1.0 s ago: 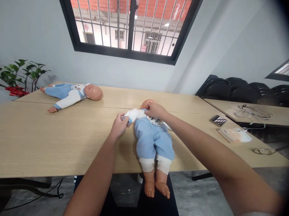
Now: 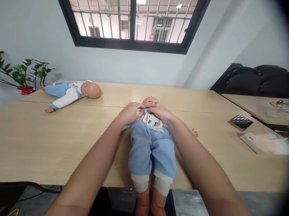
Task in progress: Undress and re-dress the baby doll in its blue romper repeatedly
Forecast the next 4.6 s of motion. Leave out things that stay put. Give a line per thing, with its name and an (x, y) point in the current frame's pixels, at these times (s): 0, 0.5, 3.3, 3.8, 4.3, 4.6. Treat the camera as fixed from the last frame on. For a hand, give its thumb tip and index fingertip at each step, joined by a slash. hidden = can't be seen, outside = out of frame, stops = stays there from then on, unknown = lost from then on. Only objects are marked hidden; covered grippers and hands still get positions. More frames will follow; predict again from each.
left hand: (141, 113)/(145, 110) (138, 113)/(143, 109) (136, 109)/(137, 109) (132, 112)/(132, 111) (144, 107)/(144, 110) (168, 136)/(167, 131)

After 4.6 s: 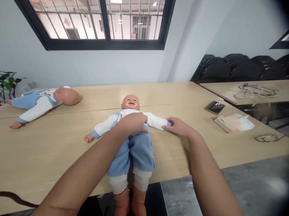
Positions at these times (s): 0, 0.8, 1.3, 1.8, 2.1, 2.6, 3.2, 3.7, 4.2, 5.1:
baby doll in blue romper: (132, 137) (133, 135) (133, 134) (134, 134) (134, 133) (134, 134) (134, 135) (134, 134) (138, 139) (142, 139)
left hand: (147, 131)/(146, 126) (151, 120)/(155, 118) (146, 117)/(148, 117) (146, 122)/(149, 119) (144, 121)/(146, 121) (143, 114)/(145, 113) (142, 120)/(151, 117) (145, 119)/(149, 115) (152, 130)/(151, 137) (155, 123)/(161, 126)
right hand: (163, 126)/(164, 124) (168, 110)/(170, 103) (158, 115)/(168, 102) (152, 113)/(157, 101) (146, 116)/(146, 105) (147, 124)/(141, 119) (152, 115)/(149, 116) (152, 115)/(149, 117) (154, 115)/(152, 116) unknown

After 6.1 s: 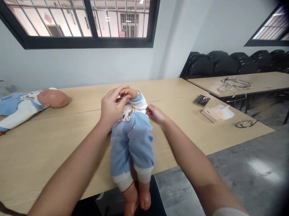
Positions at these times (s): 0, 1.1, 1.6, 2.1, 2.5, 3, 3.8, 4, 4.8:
left hand: (130, 95)/(130, 88) (152, 120)/(157, 116) (131, 148)/(133, 143) (124, 168)/(123, 166) (128, 171)/(126, 169) (127, 168)/(127, 168) (125, 182)/(127, 184) (123, 183)/(124, 181) (122, 185)/(123, 185)

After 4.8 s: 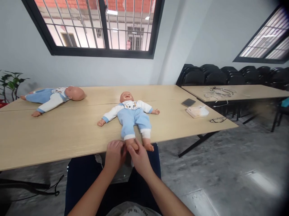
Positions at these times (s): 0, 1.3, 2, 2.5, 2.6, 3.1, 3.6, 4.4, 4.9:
baby doll in blue romper: (133, 113) (134, 114) (134, 115) (134, 115) (133, 115) (124, 116) (122, 115) (124, 117) (126, 117)
left hand: (125, 146)/(125, 147) (143, 132)/(142, 133) (144, 135)/(141, 137) (131, 134)/(128, 129) (126, 135)/(120, 128) (112, 126)/(108, 120) (102, 119)/(105, 120) (118, 105)/(119, 103) (115, 104)/(115, 102)
right hand: (130, 145)/(132, 136) (147, 147)/(150, 141) (145, 149)/(142, 139) (143, 149)/(145, 144) (140, 152)/(142, 146) (110, 161)/(106, 144) (133, 105)/(131, 104) (134, 105)/(133, 105) (137, 103)/(137, 105)

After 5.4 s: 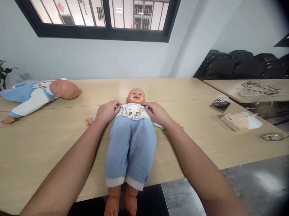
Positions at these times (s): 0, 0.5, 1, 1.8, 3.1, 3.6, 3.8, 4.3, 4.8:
baby doll in blue romper: (133, 128) (133, 128) (133, 128) (133, 129) (147, 106) (169, 98) (172, 98) (176, 95) (186, 87)
left hand: (119, 107)/(120, 106) (119, 107)/(121, 107) (120, 107)/(121, 106) (123, 108)/(126, 106) (132, 114)/(136, 110) unknown

